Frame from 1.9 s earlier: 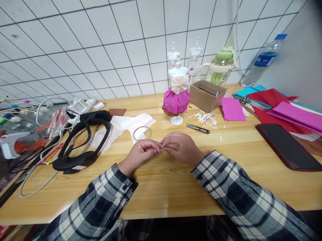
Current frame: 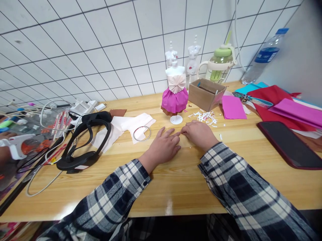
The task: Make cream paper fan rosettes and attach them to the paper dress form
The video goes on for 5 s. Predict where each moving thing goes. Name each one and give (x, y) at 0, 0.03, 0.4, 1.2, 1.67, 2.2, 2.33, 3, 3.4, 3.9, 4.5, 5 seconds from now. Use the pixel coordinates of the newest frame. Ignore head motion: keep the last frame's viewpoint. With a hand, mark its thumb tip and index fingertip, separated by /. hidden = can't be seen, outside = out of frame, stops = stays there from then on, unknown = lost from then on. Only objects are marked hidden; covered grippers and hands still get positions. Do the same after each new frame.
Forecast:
small cream paper square for pleating: hidden hidden hidden hidden (144, 143) (167, 135) (166, 136) (164, 136) stops
thin wire coil: (142, 133) (142, 133) (142, 133) (142, 133) (139, 125) (143, 130) stops
left hand: (180, 147)/(179, 143) (180, 148)/(179, 142) (180, 148)/(178, 144) (144, 138)/(142, 140) (138, 127)/(138, 131) (145, 136)/(144, 132) (153, 140)/(154, 136) (162, 149)/(164, 149) (163, 147)/(164, 150) stops
right hand: (184, 133)/(182, 134) (184, 133)/(182, 134) (190, 126)/(189, 127) (182, 131)/(182, 133) (154, 166)/(147, 148) (167, 148)/(167, 145) (167, 147)/(168, 145) (170, 144)/(170, 148) stops

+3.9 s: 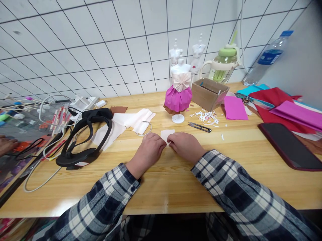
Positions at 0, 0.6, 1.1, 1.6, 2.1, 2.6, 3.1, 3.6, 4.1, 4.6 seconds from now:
left hand: (165, 145)/(166, 147) (164, 144)/(166, 146) (164, 144)/(164, 146) (164, 140)/(164, 142) (166, 138)/(167, 140) stops

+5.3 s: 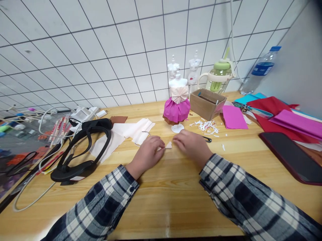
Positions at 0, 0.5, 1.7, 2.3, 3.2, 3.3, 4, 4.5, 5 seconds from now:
small cream paper square for pleating: (168, 145) (165, 142) (168, 140) (171, 141) (166, 139) (164, 138) (173, 160) (169, 155) (169, 143)
left hand: (164, 149)/(165, 149) (162, 146)/(162, 147) (167, 144)/(166, 146) (170, 145)/(168, 146) (166, 142)/(165, 142) (164, 141)/(164, 140) (165, 156)/(170, 158) (168, 153)/(166, 154) (169, 146)/(166, 148)
right hand: (176, 140)/(176, 141) (183, 141)/(183, 141) (167, 144)/(168, 146) (168, 143)/(170, 148) (168, 144)/(172, 143) (169, 143)/(172, 141) (172, 154)/(172, 155) (171, 153)/(173, 155) (171, 148)/(173, 152)

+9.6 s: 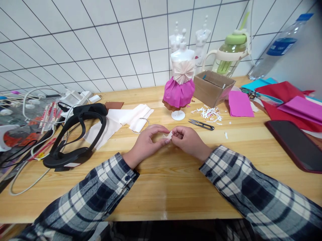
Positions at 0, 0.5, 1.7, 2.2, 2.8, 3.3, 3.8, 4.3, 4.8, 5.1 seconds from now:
small cream paper square for pleating: (169, 135) (166, 135) (167, 138) (167, 133) (167, 137) (169, 141) (168, 130) (168, 136) (169, 139) (165, 141)
left hand: (171, 140)/(170, 133) (168, 135)/(166, 135) (168, 135)/(172, 132) (158, 126)/(166, 130) (166, 137)/(167, 137) (166, 137)/(167, 135) (171, 136)/(168, 133) (168, 137)/(167, 136) (170, 143)/(169, 142) (166, 142)/(167, 142)
right hand: (170, 139)/(171, 139) (168, 137)/(171, 139) (166, 136)/(170, 138) (172, 133)/(173, 134) (170, 139)/(172, 139) (167, 141)/(171, 132) (169, 134)/(177, 126) (168, 135)/(171, 125) (173, 137)/(169, 127) (167, 137)/(171, 134)

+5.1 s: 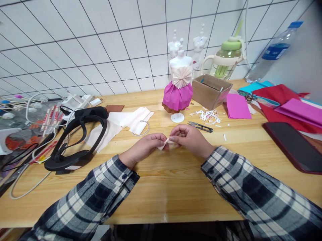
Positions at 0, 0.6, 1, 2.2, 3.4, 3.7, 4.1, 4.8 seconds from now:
black thread snips: (201, 127) (201, 127) (201, 127) (196, 126) (171, 136) (170, 136) (170, 136) (182, 137)
small cream paper square for pleating: (165, 143) (162, 145) (161, 145) (160, 140) (166, 136) stops
left hand: (166, 144)/(167, 144) (165, 143)/(164, 147) (164, 143)/(162, 148) (165, 139)/(163, 140) (168, 138)/(167, 138) (169, 139)/(168, 140) (169, 139)/(168, 141) (168, 138)/(171, 136)
right hand: (167, 139)/(171, 136) (172, 142)/(162, 142) (172, 143)/(162, 142) (196, 124)/(200, 122) (169, 137)/(169, 142) (169, 137)/(170, 143) (168, 137)/(170, 144) (171, 130)/(170, 136)

